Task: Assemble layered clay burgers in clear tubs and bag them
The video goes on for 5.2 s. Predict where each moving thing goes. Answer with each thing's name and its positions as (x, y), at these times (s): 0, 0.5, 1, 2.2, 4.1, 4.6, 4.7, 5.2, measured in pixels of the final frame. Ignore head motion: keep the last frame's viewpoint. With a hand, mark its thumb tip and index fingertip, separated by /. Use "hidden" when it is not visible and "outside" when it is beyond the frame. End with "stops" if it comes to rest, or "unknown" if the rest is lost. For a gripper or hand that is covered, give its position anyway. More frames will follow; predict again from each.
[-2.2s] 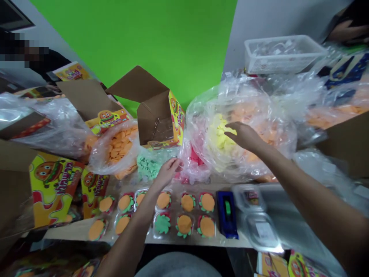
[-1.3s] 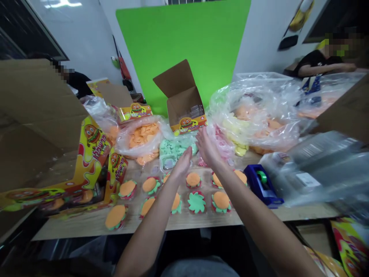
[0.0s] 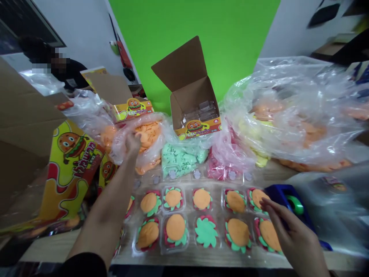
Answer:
orange clay bun slice: hidden (212, 199) (208, 226) (208, 230) stops
left hand: (143, 132)/(141, 131) (206, 194)/(208, 185) (200, 240)/(209, 232) (208, 229)/(215, 222) (180, 127)/(203, 135) unknown
right hand: (268, 215)/(264, 204) (226, 216)/(222, 201) (222, 237)/(212, 227) (342, 153)/(347, 155) (195, 115)/(188, 157) (185, 145)/(179, 130) (199, 132)/(185, 130) (217, 177)/(214, 160)

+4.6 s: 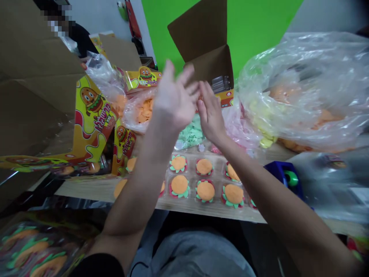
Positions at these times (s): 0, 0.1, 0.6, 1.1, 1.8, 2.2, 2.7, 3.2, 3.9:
right hand: (198, 102)/(192, 90) (213, 91)/(198, 93) (223, 137)/(223, 124) outside outside outside (294, 254)/(309, 229) unknown

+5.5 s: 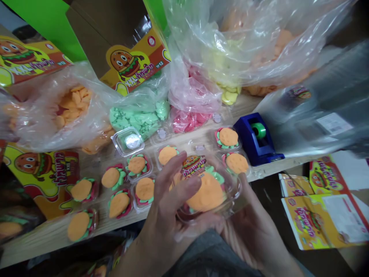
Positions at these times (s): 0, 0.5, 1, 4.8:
clear tub with clay burger: (204, 191) (204, 202) (202, 210) (228, 246)
left hand: (210, 215)/(196, 183) (204, 225)/(209, 231) (170, 219)/(167, 179) (215, 235)/(216, 232)
right hand: (238, 173)/(210, 158) (241, 177)/(210, 161) (227, 184)/(211, 170) unknown

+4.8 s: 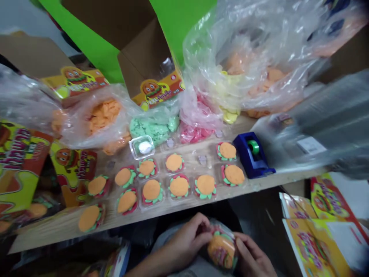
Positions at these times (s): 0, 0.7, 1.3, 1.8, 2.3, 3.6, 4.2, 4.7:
clear tub with clay burger: (222, 248) (215, 250) (215, 239) (198, 258) outside (200, 194) (202, 190) (201, 175)
left hand: (212, 237)/(213, 235) (210, 229)/(217, 239) (207, 216)/(210, 217) (187, 242)/(195, 243) outside (191, 187)/(190, 178) (195, 181)/(193, 175) (191, 168)/(194, 163)

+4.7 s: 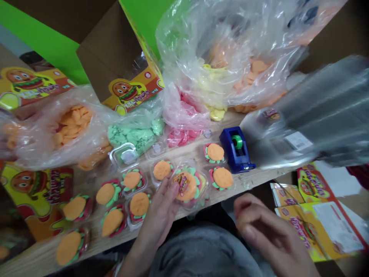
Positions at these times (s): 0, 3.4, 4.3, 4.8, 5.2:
clear tub with clay burger: (215, 153) (215, 153) (215, 153) (211, 151) (210, 147)
left hand: (176, 182)/(180, 173) (83, 185)/(117, 156) (204, 134)/(199, 137) (207, 130)/(203, 132) (206, 128)/(203, 131)
right hand: (241, 223)/(243, 233) (86, 233)/(86, 186) (241, 185)/(236, 180) (238, 182)/(232, 183) (247, 184)/(243, 181)

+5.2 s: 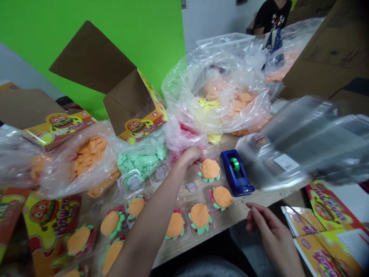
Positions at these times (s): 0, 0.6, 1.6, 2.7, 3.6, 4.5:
clear tub with clay burger: (209, 169) (203, 200) (191, 210) (194, 220) (186, 218) (182, 226)
left hand: (205, 152)/(203, 155) (185, 183)/(183, 169) (190, 227)/(194, 210) (192, 256)/(177, 221) (170, 241)/(181, 214) (156, 236)/(155, 205)
right hand: (248, 207)/(244, 204) (219, 187)/(202, 185) (209, 200)/(199, 183) (211, 201)/(193, 187) (199, 201)/(191, 188) (197, 209)/(190, 195)

